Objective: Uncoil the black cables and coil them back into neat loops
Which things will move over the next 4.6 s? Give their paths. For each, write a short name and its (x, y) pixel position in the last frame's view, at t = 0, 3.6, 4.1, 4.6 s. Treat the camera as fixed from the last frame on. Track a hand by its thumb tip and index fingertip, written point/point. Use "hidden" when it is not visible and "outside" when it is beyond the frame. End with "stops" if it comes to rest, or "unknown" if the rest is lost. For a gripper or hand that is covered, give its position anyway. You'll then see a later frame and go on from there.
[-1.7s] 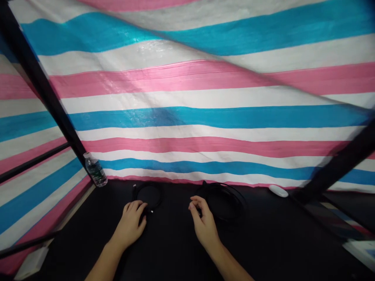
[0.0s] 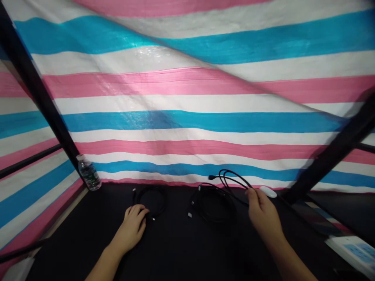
black cable: (236, 187) outside (168, 250) (165, 266)
left hand: (143, 219)/(151, 213) (144, 238)/(147, 244) (134, 246)/(133, 232) (138, 262)/(145, 236)

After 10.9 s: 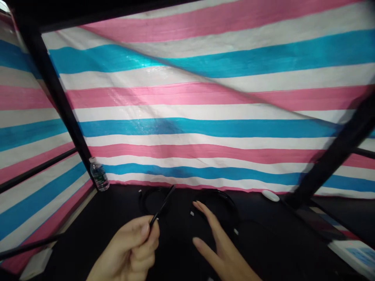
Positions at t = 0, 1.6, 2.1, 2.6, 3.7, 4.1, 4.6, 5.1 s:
black cable: (164, 205) (165, 204) (184, 217) (185, 217) (176, 209) (183, 216) (201, 214) (195, 226)
right hand: (198, 233)/(199, 202) (189, 198)/(187, 201) (182, 214)/(176, 205) (187, 203)/(181, 202) (179, 211)/(174, 209) (184, 201)/(183, 210) (202, 191)/(198, 198) (203, 214)/(190, 212)

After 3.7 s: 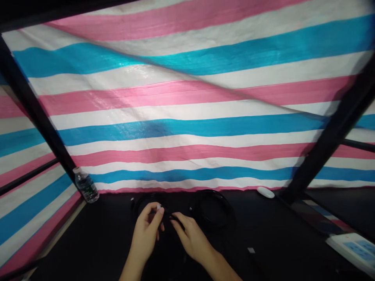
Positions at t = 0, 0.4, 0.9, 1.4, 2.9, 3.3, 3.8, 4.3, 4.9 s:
black cable: (169, 220) (176, 227) (196, 223) (189, 238) (163, 252) (149, 240) (168, 258) (171, 251) (158, 243)
left hand: (163, 207)/(162, 208) (150, 223)/(152, 220) unknown
right hand: (172, 221)/(167, 219) (177, 210)/(177, 219) (196, 197)/(192, 204) (196, 225)/(183, 222) (173, 238)/(169, 241) (174, 270)/(166, 250) (182, 272)/(171, 256) unknown

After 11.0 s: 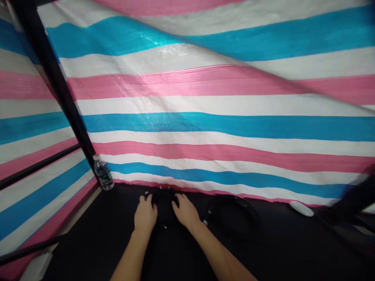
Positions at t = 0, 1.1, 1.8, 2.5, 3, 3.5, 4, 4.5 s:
black cable bundle: (233, 216) (233, 216) (233, 216) (233, 216) (233, 216) (237, 216) (245, 208) (241, 214)
left hand: (153, 204)/(152, 196) (175, 220)/(174, 213) (154, 207)/(154, 198) (176, 216)/(173, 206) (168, 222)/(174, 215) stops
right hand: (175, 201)/(175, 196) (221, 226)/(223, 221) (223, 225)/(222, 222) (225, 228)/(224, 225) (232, 224)/(228, 227) (232, 230)/(230, 233) (258, 212)/(258, 209) (229, 226)/(229, 225)

